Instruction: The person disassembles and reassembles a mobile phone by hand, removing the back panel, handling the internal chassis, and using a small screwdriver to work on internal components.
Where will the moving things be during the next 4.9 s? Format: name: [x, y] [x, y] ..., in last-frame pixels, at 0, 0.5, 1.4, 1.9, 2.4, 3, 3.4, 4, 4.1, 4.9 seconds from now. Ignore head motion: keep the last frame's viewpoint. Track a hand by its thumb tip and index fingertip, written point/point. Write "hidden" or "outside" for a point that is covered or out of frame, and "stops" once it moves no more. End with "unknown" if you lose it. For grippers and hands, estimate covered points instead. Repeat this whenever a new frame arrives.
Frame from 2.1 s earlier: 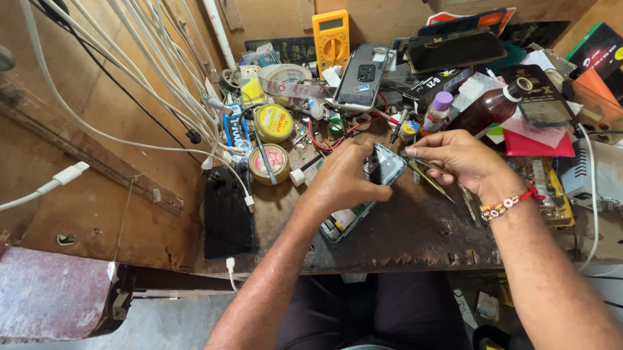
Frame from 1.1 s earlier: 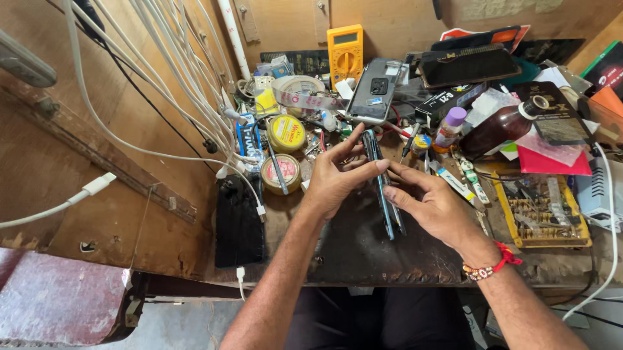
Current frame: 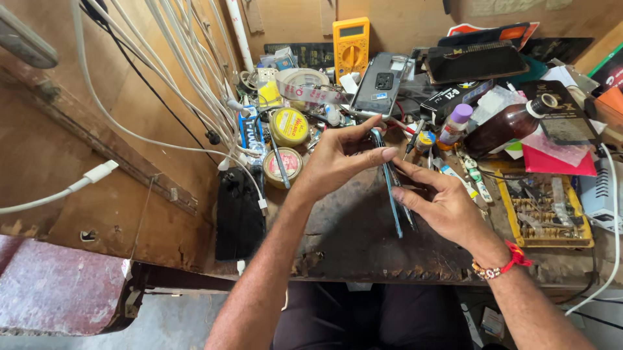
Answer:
opened smartphone with blue frame: [390, 183] [393, 177] [390, 152] [389, 153] [386, 153] [392, 150] [390, 154] [386, 159] [387, 162] [372, 172]
left hand: [387, 153]/[382, 118] [386, 147]/[382, 116] [403, 155]/[386, 90] [400, 157]/[384, 92] [401, 166]/[387, 93] [409, 142]/[381, 78] [404, 122]/[386, 116] [405, 124]/[375, 128] [373, 108]/[367, 115] [338, 148]/[385, 144]
right hand: [397, 195]/[393, 164] [400, 185]/[396, 155] [411, 144]/[404, 123] [411, 145]/[404, 120] [407, 146]/[397, 111] [432, 145]/[423, 125] [413, 191]/[412, 165] [410, 190]/[405, 170] [416, 191]/[408, 172] [406, 196]/[391, 181]

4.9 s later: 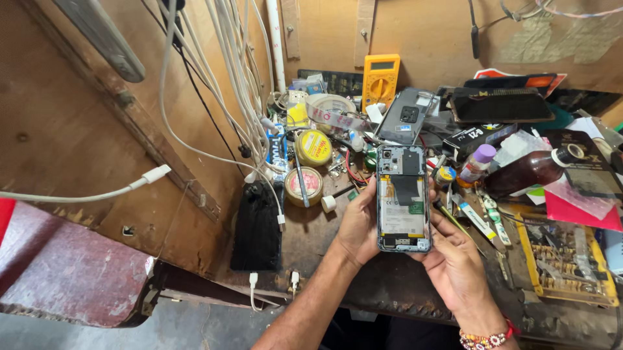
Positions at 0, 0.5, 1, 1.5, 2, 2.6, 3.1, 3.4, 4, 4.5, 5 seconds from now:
opened smartphone with blue frame: [402, 199] [403, 207] [405, 211] [401, 207] [402, 204] [406, 205] [413, 202] [415, 202] [415, 205] stops
left hand: [372, 172]/[419, 174] [380, 186]/[405, 183] [384, 187]/[409, 185] [382, 185]/[408, 186] [396, 198]/[399, 172] [409, 211]/[394, 168] [404, 218]/[407, 171] [405, 218]/[410, 170] [395, 201]/[415, 171] [391, 187]/[413, 173] [403, 200]/[419, 183]
right hand: [434, 228]/[419, 210] [416, 203]/[423, 177] [412, 204]/[410, 180] [396, 254]/[406, 242] [417, 251]/[422, 241] [432, 249]/[437, 241] [402, 244]/[436, 202] [406, 238]/[437, 190] [406, 237]/[435, 193] [401, 238]/[436, 198] [417, 233]/[435, 199]

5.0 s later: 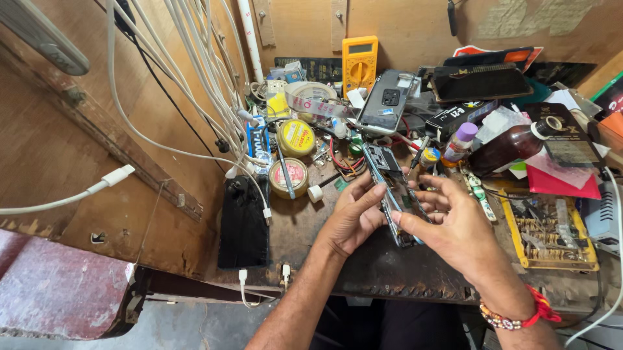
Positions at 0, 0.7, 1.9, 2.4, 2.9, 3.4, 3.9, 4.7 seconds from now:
opened smartphone with blue frame: [393, 192] [382, 185] [379, 185] [379, 186] [389, 187] [388, 188] [381, 185] [381, 185]
metal tweezers: [430, 192] [430, 192] [434, 187] [449, 173] [460, 174] [412, 181] [390, 181] [387, 182]
left hand: [382, 186]/[397, 167] [377, 184]/[375, 160] [381, 188]/[360, 161] [378, 187]/[368, 154] [381, 198]/[382, 152] stops
right hand: [398, 218]/[414, 182] [486, 185]/[483, 176] [427, 185]/[443, 187] [448, 165]/[458, 169] [455, 181]/[455, 165] [422, 191]/[419, 177] [390, 186]/[394, 180] [389, 186]/[390, 179]

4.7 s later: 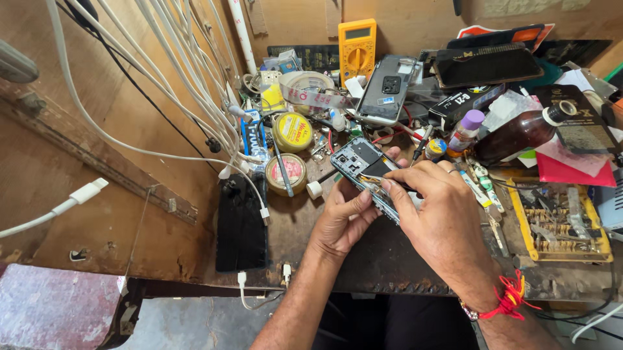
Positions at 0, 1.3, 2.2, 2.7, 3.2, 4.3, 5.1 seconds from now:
opened smartphone with blue frame: [380, 185] [374, 178] [376, 181] [388, 186] [396, 190] [399, 193] [406, 197]
metal tweezers: [386, 182] [377, 182] [383, 186] [452, 157] [460, 177] hidden hidden
left hand: [372, 193]/[380, 150] [372, 191]/[378, 151] [371, 194]/[377, 150] [375, 197]/[378, 151] [391, 209]/[389, 155] [388, 206]/[382, 158] [395, 210]/[391, 166]
right hand: [388, 186]/[389, 178] [377, 191]/[381, 181] [382, 189]/[386, 179] [458, 158]/[464, 153] [442, 183]/[455, 163] [406, 223]/[408, 168] [415, 225]/[415, 177]

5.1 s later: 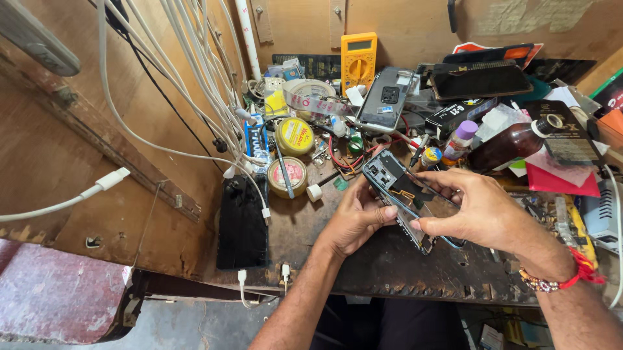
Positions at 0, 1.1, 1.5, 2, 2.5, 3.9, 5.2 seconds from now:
opened smartphone with blue frame: [406, 199] [401, 196] [398, 181] [396, 171] [394, 172] [392, 168] [378, 150]
left hand: [396, 211]/[392, 170] [395, 203]/[379, 151] [403, 191]/[378, 137] [413, 184]/[375, 129] [415, 179]/[375, 127] [413, 188]/[372, 130] [408, 173]/[366, 124]
right hand: [415, 226]/[415, 181] [415, 217]/[398, 176] [420, 203]/[406, 161] [407, 169]/[403, 153] [407, 170]/[401, 149] [405, 172]/[399, 149] [383, 154]/[392, 144]

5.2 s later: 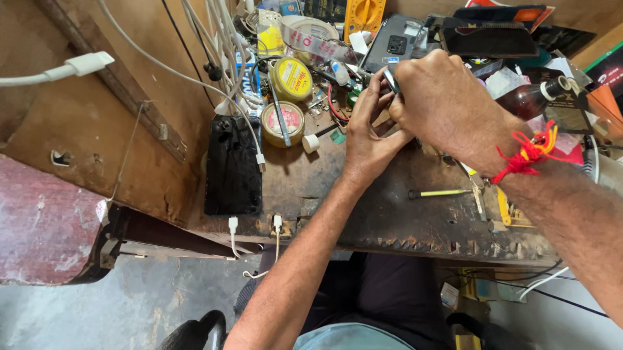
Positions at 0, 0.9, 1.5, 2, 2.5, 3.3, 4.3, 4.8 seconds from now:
opened smartphone with blue frame: [392, 97] [390, 113] [390, 112] [403, 110] [409, 112] [414, 120] [421, 125] [425, 129]
left hand: [418, 127]/[382, 69] [421, 126]/[384, 71] [419, 125]/[382, 71] [408, 128]/[381, 65] [397, 119]/[379, 70] [400, 122]/[391, 77] [405, 127]/[396, 81] [407, 132]/[401, 85]
right hand: [400, 100]/[410, 91] [391, 98]/[398, 86] [386, 85]/[397, 79] [417, 101]/[423, 55] [406, 138]/[403, 76] [414, 137]/[411, 86] [420, 139]/[418, 94] [418, 148]/[413, 90]

